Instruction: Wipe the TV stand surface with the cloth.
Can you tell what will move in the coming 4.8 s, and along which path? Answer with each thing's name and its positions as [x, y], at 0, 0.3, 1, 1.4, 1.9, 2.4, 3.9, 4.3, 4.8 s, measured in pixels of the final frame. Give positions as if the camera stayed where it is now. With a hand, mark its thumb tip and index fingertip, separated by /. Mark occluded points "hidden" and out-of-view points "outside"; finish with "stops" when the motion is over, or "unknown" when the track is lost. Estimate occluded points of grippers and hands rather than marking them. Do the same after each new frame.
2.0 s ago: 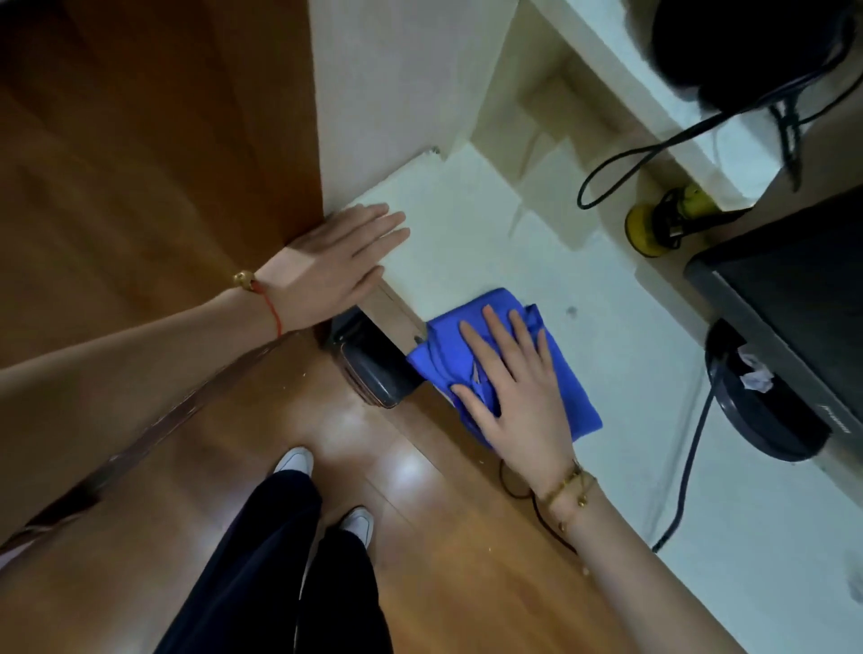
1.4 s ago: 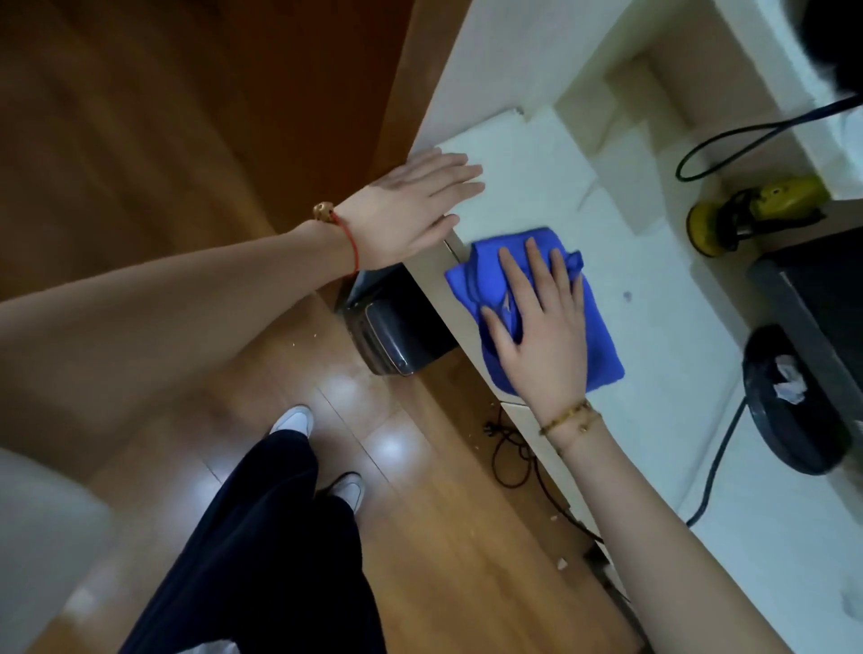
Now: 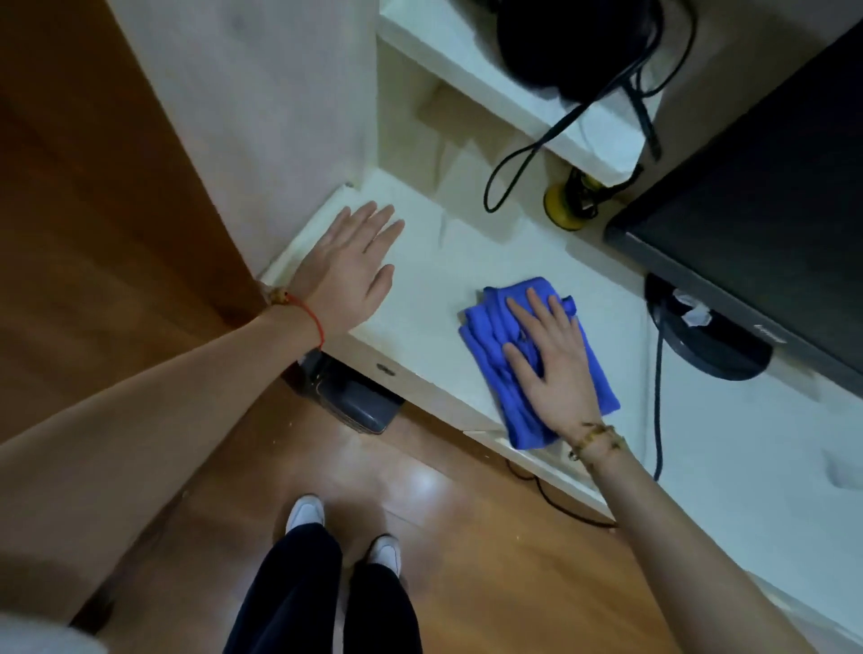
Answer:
blue cloth: [534, 359] [499, 290] [765, 525] [768, 519] [784, 518] [802, 558] outside outside outside
left hand: [386, 265]/[391, 228] [390, 266]/[399, 225] [631, 400]/[641, 368] [727, 459]/[704, 415] [709, 460]/[704, 415] [712, 461]/[709, 413] [761, 500]/[755, 458] [762, 499]/[754, 459] [852, 564]/[851, 536]
right hand: [508, 341]/[512, 300] [462, 269]/[482, 235] [755, 496]/[770, 458] [753, 494]/[748, 458] [765, 500]/[757, 461] [776, 541]/[774, 498] [854, 561]/[845, 525] outside outside

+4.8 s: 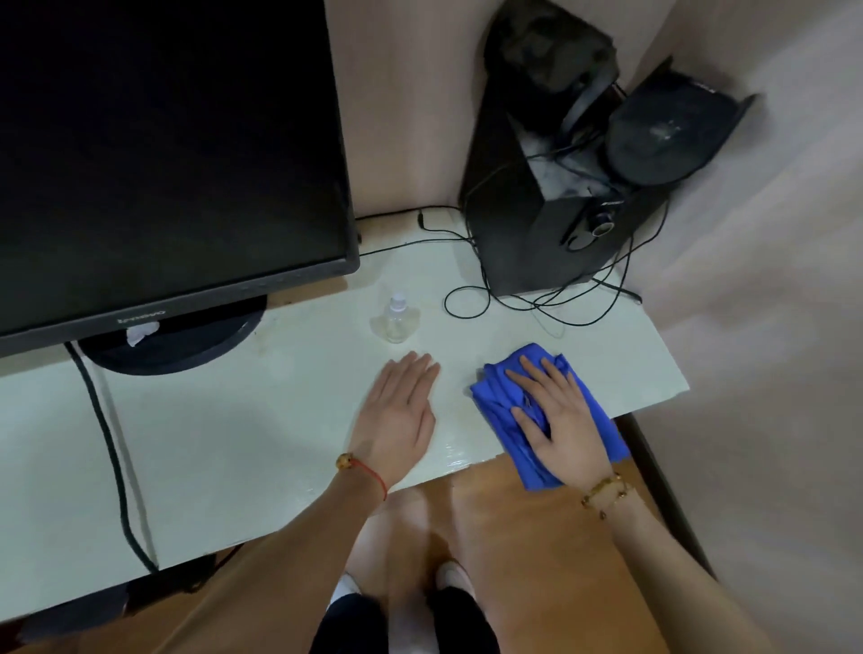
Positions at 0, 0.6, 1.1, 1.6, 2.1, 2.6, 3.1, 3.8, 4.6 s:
blue cloth: [543, 414] [647, 357] [646, 358] [654, 372] [664, 384] [668, 393] [583, 423] [573, 424] [594, 417]
left hand: [420, 402]/[429, 369] [522, 379]/[519, 344] [528, 376]/[521, 340] [527, 376]/[520, 341] [581, 387]/[586, 348] [579, 388]/[586, 351] [495, 403]/[520, 374] [480, 406]/[511, 378] [483, 407]/[510, 378]
right hand: [515, 405]/[509, 373] [632, 331]/[640, 303] [641, 334]/[644, 318] [652, 350]/[653, 333] [655, 364]/[660, 345] [681, 377]/[695, 367] [595, 410]/[632, 417] [590, 410]/[628, 419] [605, 402]/[642, 412]

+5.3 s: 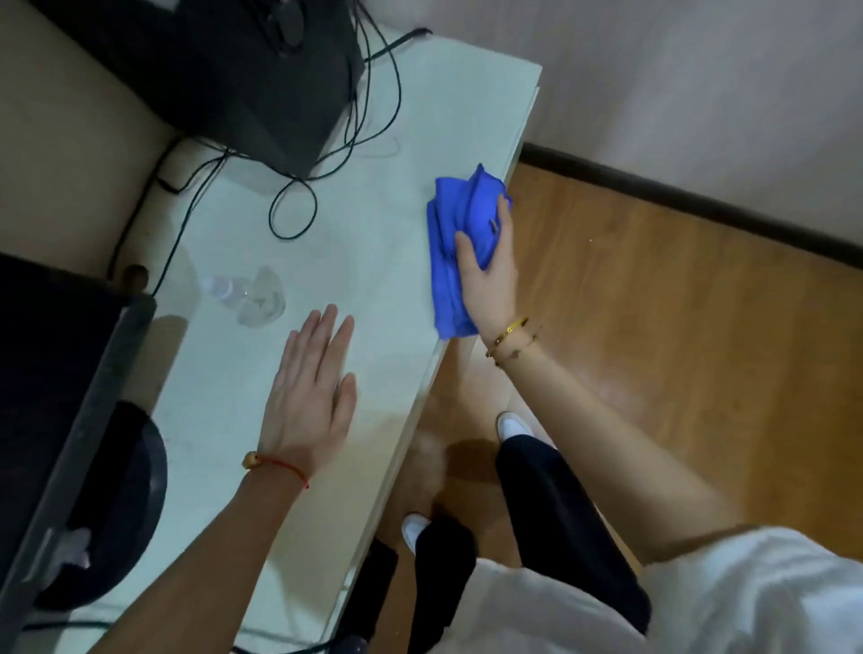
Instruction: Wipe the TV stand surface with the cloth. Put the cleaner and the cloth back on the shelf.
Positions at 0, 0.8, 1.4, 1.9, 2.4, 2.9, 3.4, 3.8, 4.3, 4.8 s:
blue cloth: [465, 251] [339, 542] [347, 521] [352, 454] [340, 434] [326, 434] [328, 427] [330, 422] [320, 440] outside
small clear spray bottle: [247, 298] [247, 298] [247, 298] [247, 298] [247, 298] [247, 298] [247, 298] [246, 288] [255, 288] [177, 419]
left hand: [342, 373]/[344, 318] [266, 500]/[272, 445] [269, 503]/[272, 444] [242, 516]/[225, 463] [270, 532]/[249, 502] [315, 558]/[288, 535] [331, 460]/[259, 431] [358, 419]/[278, 391] [309, 436]/[271, 414] outside
right hand: [460, 238]/[498, 204] [333, 534]/[387, 477] [341, 505]/[394, 453] [315, 470]/[304, 400] [308, 470]/[271, 411] [342, 479]/[286, 414] [272, 338]/[259, 279] [244, 317]/[231, 284] [256, 315]/[234, 287] [199, 460]/[159, 408]

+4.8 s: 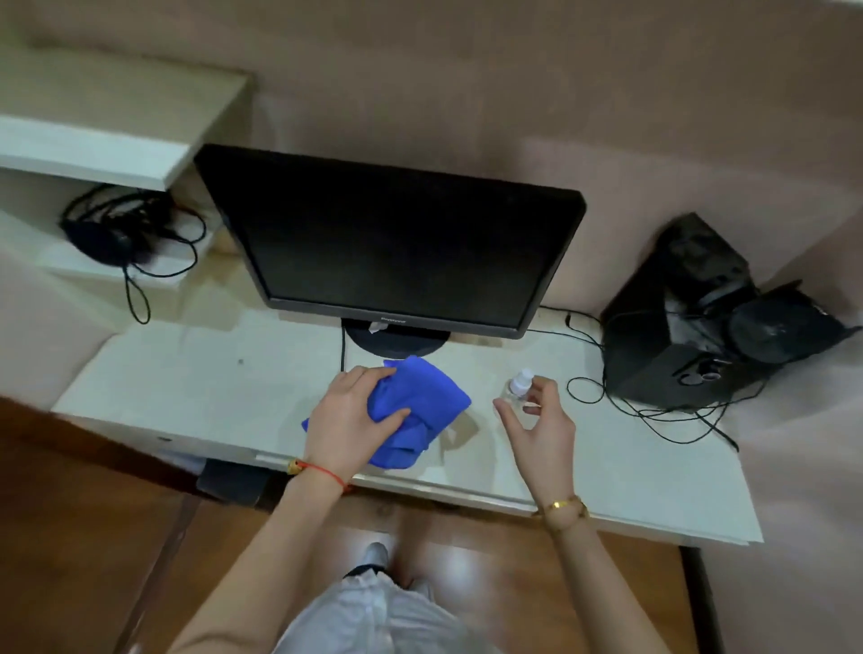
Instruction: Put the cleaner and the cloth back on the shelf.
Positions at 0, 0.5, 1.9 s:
blue cloth: [402, 411] [201, 410] [16, 71]
small clear spray bottle: [516, 394] [367, 368] [116, 15]
left hand: [403, 408]/[392, 372] [196, 407]/[168, 365] [6, 42]/[7, 31]
right hand: [497, 403]/[520, 387] [348, 387]/[363, 362] [93, 23]/[111, 21]

